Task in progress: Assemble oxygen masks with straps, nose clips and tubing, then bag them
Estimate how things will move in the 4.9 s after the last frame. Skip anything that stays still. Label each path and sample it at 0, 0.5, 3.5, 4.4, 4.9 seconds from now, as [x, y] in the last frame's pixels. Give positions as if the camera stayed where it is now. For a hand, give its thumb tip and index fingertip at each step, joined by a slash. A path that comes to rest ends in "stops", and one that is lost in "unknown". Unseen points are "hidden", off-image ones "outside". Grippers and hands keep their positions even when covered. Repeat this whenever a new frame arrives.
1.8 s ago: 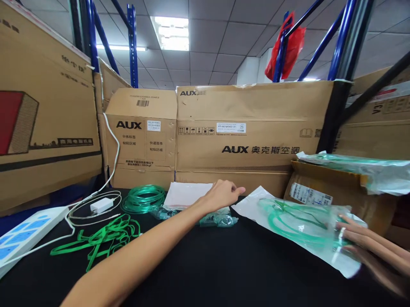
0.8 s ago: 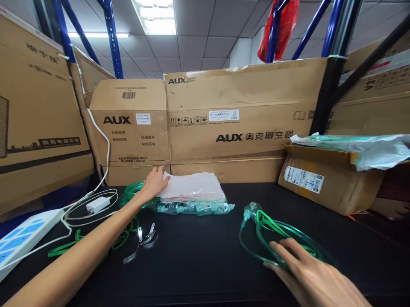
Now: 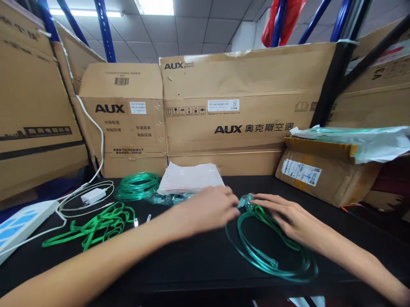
coiled green tubing: [269, 246] [227, 263] [136, 181] hidden hidden
translucent green oxygen mask: [249, 203] [248, 213] [238, 232] [222, 246] [222, 257]
green elastic strap: [270, 221] [247, 245] [230, 248] [207, 257] [204, 260]
left hand: [236, 211]/[236, 207] [190, 279]/[206, 267] [133, 166]/[132, 160] [212, 251]/[212, 269] [201, 242]/[205, 243]
right hand: [267, 209]/[249, 202] [247, 211]/[238, 202] [237, 239]/[230, 221] [225, 252]/[222, 239] [222, 268]/[215, 246]

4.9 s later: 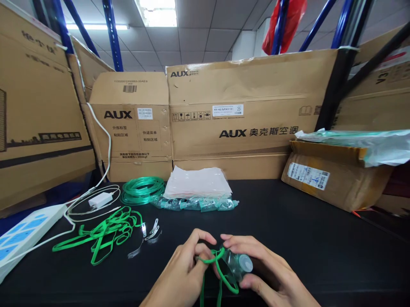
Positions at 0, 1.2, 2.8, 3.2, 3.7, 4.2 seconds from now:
translucent green oxygen mask: [234, 263] [261, 239] [253, 245] [227, 244] [225, 256] [216, 250]
green elastic strap: [217, 266] [209, 253] [99, 206] hidden hidden hidden
left hand: [211, 247]/[215, 248] [196, 248]/[182, 276] [109, 185]/[110, 185] [135, 207]/[138, 198] [208, 246]/[208, 257] [206, 254]/[212, 263]
right hand: [236, 275]/[228, 251] [255, 253]/[249, 232] [247, 259]/[241, 232] [233, 266]/[218, 236] [230, 264]/[215, 248] [216, 258]/[206, 236]

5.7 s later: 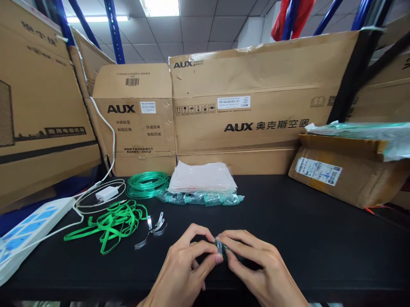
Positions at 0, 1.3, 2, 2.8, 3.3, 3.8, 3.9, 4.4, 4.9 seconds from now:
translucent green oxygen mask: [224, 249] [225, 246] [227, 243] [230, 237] [224, 241] [254, 204] [250, 200] [240, 199] [237, 199]
metal nose clip: [219, 247] [211, 245] [212, 236] hidden hidden [183, 246] [183, 237] [184, 236] [180, 236]
left hand: [218, 253]/[222, 260] [209, 250]/[209, 255] [211, 246]/[217, 240] outside/[215, 300] unknown
right hand: [225, 249]/[210, 244] [225, 259]/[219, 237] [224, 246]/[221, 236] [228, 240]/[222, 228] [226, 250]/[218, 232] [254, 203]/[247, 199] [250, 201]/[243, 197] [237, 200]/[230, 198] [237, 203]/[229, 198]

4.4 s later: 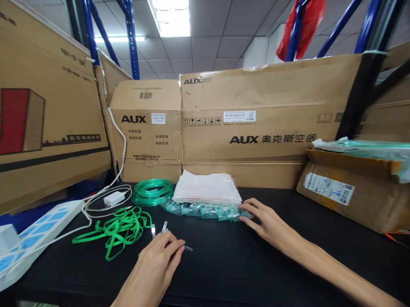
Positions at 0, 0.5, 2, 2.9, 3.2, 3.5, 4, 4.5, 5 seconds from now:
translucent green oxygen mask: [244, 213] [242, 213] [225, 256] [220, 249] [218, 253] [223, 253] [217, 268] [220, 266] [220, 266]
metal nose clip: [186, 248] [182, 247] [186, 245] [186, 266] [190, 267] [190, 262] [203, 255] [206, 261] [205, 259]
left hand: [179, 244]/[186, 244] [161, 202]/[168, 194] [183, 253]/[190, 245] [182, 258]/[185, 271] [183, 256]/[187, 272] [183, 247]/[186, 263] [197, 250]/[205, 263] [198, 253]/[205, 265] [204, 256]/[208, 253]
right hand: [241, 215]/[234, 211] [241, 217]/[233, 211] [224, 264]/[218, 240] [225, 255]/[219, 241] [219, 259]/[213, 243] [221, 255]/[216, 249] [214, 273]/[203, 250] [217, 267]/[210, 250] [217, 266]/[211, 251]

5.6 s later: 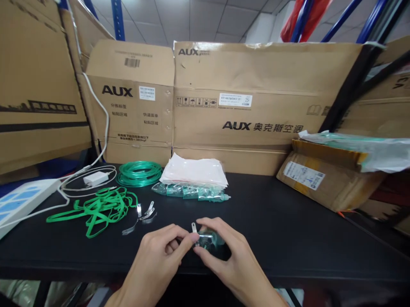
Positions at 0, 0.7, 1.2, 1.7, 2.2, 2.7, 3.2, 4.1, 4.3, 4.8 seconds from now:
translucent green oxygen mask: [209, 240] [212, 252] [210, 245] [215, 239] [213, 239] [213, 238] [212, 237] [209, 230] [208, 233] [207, 234]
metal nose clip: [194, 229] [192, 232] [191, 235] [199, 228] [200, 230] [200, 229] [200, 230] [196, 220] stops
right hand: [199, 245]/[195, 225] [201, 251]/[196, 237] [192, 249]/[192, 235] [200, 240]/[198, 226] [202, 240]/[201, 229] [200, 239]/[200, 228] [200, 240]/[200, 230] [200, 237]/[197, 217] [197, 239]/[194, 220] [197, 240]/[194, 217]

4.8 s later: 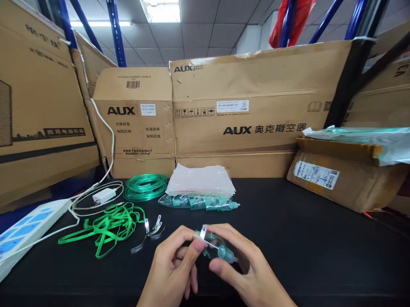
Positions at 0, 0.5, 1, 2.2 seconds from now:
translucent green oxygen mask: [218, 248] [218, 251] [221, 257] [221, 254]
metal nose clip: [203, 233] [212, 245] [213, 247] [214, 249]
left hand: [204, 237]/[205, 253] [209, 246]/[211, 250] [210, 251]/[212, 249] [214, 255]/[214, 247]
right hand: [207, 255]/[202, 230] [211, 257]/[218, 245] [216, 252]/[215, 248] [216, 255]/[219, 253]

